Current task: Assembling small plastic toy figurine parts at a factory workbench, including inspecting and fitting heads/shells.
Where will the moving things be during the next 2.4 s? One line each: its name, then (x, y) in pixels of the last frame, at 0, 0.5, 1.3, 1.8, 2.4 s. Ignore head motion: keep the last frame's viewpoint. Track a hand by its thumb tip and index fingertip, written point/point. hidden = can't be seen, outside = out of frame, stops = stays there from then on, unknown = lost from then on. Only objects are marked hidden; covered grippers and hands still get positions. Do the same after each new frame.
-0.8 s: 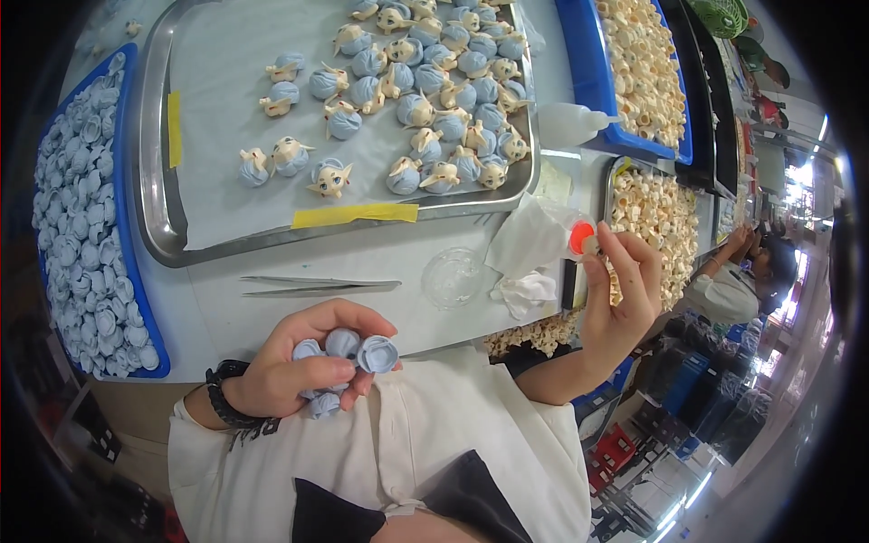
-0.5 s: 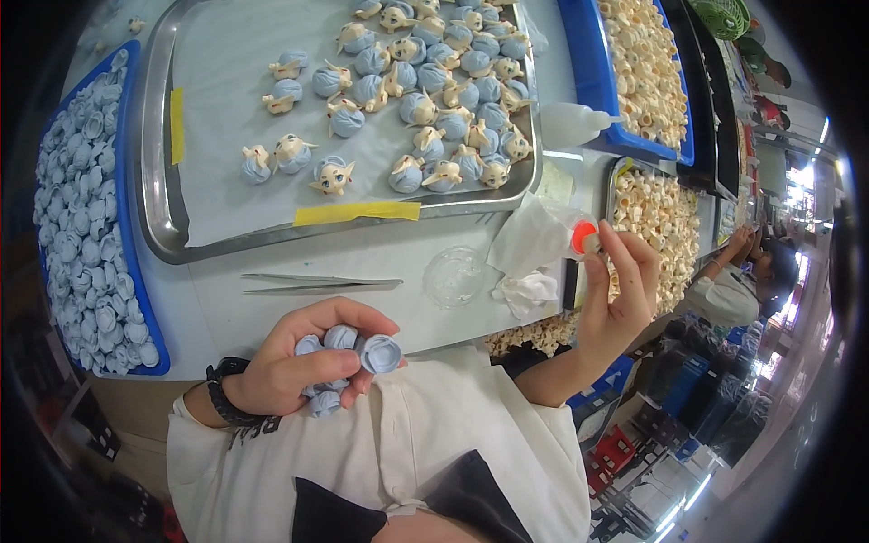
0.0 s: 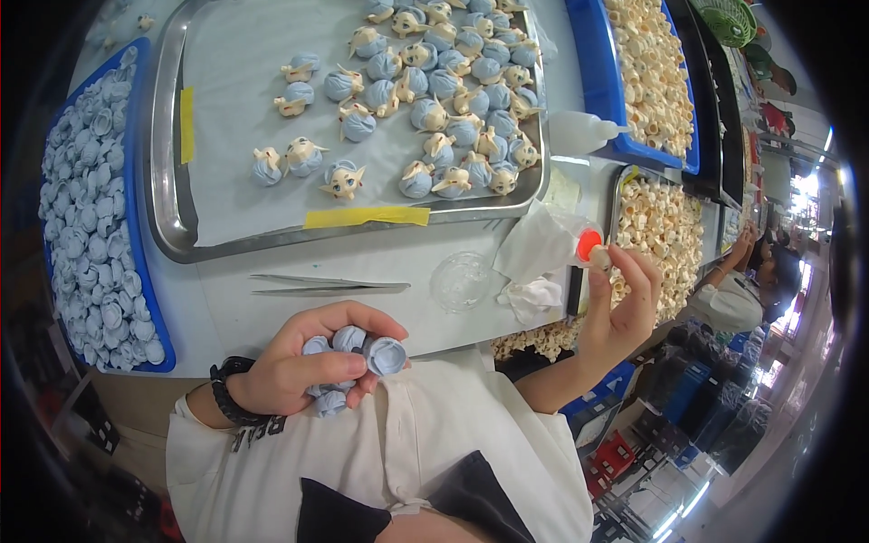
cream figurine head: (600, 257) (569, 324) (391, 329) (395, 353) (410, 218)
light blue hair shell: (386, 357) (389, 347) (381, 329) (381, 356) (396, 222)
bunch of light blue hair shells: (333, 368) (335, 359) (325, 344) (329, 363) (301, 377)
left hand: (357, 361)/(399, 334) (365, 343)/(392, 321) (361, 327)/(379, 310) (365, 352)/(375, 334) (294, 354)/(346, 330)
right hand: (598, 266)/(614, 248) (545, 328)/(586, 307) (398, 361)/(384, 314) (378, 362)/(374, 317) (388, 253)/(395, 193)

